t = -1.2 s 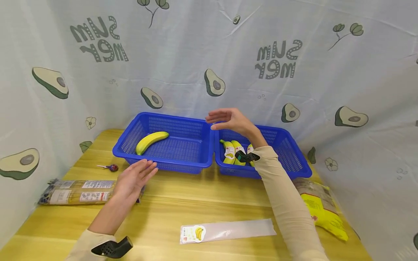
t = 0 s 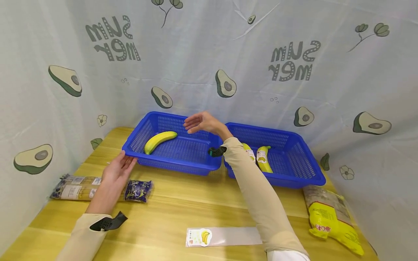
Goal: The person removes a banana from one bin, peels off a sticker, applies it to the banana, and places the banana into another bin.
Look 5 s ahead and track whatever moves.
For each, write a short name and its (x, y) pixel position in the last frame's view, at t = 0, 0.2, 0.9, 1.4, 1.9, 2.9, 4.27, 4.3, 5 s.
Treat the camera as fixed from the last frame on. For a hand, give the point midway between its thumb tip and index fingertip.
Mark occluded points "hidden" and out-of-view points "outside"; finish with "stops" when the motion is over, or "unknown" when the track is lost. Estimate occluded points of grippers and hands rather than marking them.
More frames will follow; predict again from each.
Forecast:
yellow banana: (159, 138) (159, 138) (159, 138) (158, 140) (160, 144) (168, 144) (192, 131) (193, 131) (211, 136)
right hand: (194, 127) (189, 128) (182, 132) (182, 135) (182, 142) (185, 141) (215, 130) (216, 131) (235, 137)

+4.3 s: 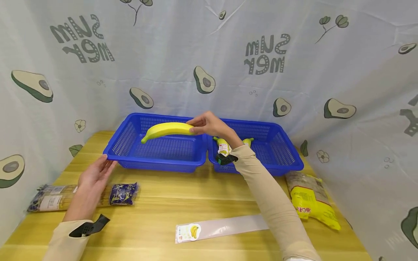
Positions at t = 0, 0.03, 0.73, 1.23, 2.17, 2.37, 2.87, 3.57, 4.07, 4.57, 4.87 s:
yellow banana: (170, 128) (171, 128) (189, 132) (201, 141) (211, 170) (210, 177) (211, 180) (210, 184) stops
right hand: (195, 127) (196, 127) (215, 132) (227, 142) (240, 174) (239, 181) (238, 187) (236, 190) stops

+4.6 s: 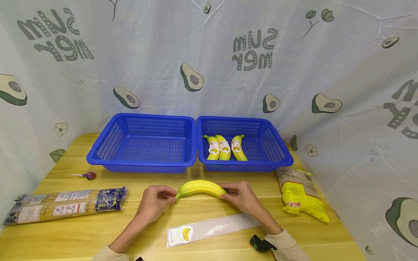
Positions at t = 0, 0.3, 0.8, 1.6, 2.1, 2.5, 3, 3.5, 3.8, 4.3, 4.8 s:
white sticker with banana picture: (180, 235) (180, 235) (180, 235) (180, 229) (181, 229) (188, 223) (193, 213) (194, 211) (195, 211) (196, 213) (198, 217)
long white sticker backing strip: (214, 228) (214, 228) (214, 228) (215, 225) (217, 225) (222, 222) (225, 219) (226, 216) (228, 209) stops
left hand: (183, 199) (182, 200) (181, 222) (182, 234) (182, 234) (189, 226) (196, 214) (197, 212) stops
right hand: (227, 192) (227, 192) (227, 191) (224, 188) (216, 193) (208, 202) (200, 210) (200, 209) (201, 208) (202, 210) (203, 215)

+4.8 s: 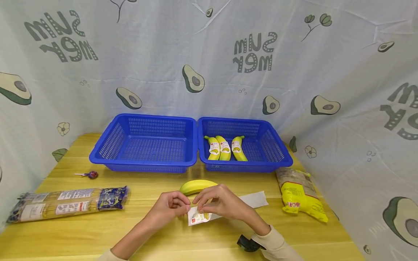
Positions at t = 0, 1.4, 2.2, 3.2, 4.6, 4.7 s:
white sticker with banana picture: (199, 215) (204, 208) (201, 192) (201, 184) stops
long white sticker backing strip: (229, 207) (225, 219) stops
left hand: (197, 208) (196, 216) (200, 192) (197, 185) stops
right hand: (205, 213) (210, 203) (212, 188) (215, 180) stops

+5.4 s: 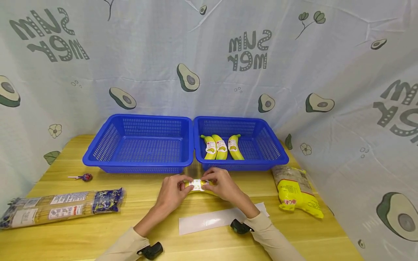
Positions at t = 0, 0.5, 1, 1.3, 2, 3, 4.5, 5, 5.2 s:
yellow banana: (198, 186) (198, 185) (199, 186) (200, 187) (206, 192) (210, 192) (230, 153) (237, 141) (241, 135)
white sticker with banana picture: (198, 185) (198, 185) (199, 185) (199, 186) (202, 191) (207, 190) (230, 152) (237, 139) (242, 134)
left hand: (200, 185) (200, 187) (196, 189) (194, 191) (198, 191) (201, 190) (207, 165) (206, 161) (207, 160)
right hand: (208, 185) (209, 187) (212, 188) (211, 188) (207, 187) (210, 187) (234, 143) (243, 132) (248, 127)

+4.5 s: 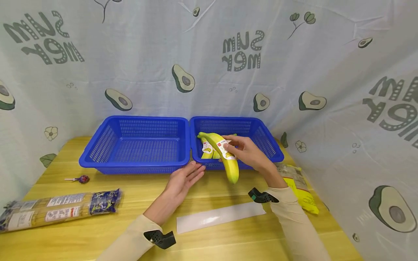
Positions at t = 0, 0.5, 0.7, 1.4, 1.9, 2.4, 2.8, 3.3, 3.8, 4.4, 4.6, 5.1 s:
yellow banana: (225, 151) (231, 138) (236, 133) (239, 128) (238, 124) (237, 127) (240, 132) (240, 138) (240, 140) (243, 143) stops
white sticker with banana picture: (226, 150) (233, 138) (237, 133) (240, 127) (238, 122) (238, 125) (241, 130) (241, 137) (241, 140) (244, 143) stops
right hand: (230, 142) (238, 130) (243, 126) (248, 121) (245, 117) (245, 120) (248, 126) (249, 132) (249, 134) (252, 139) stops

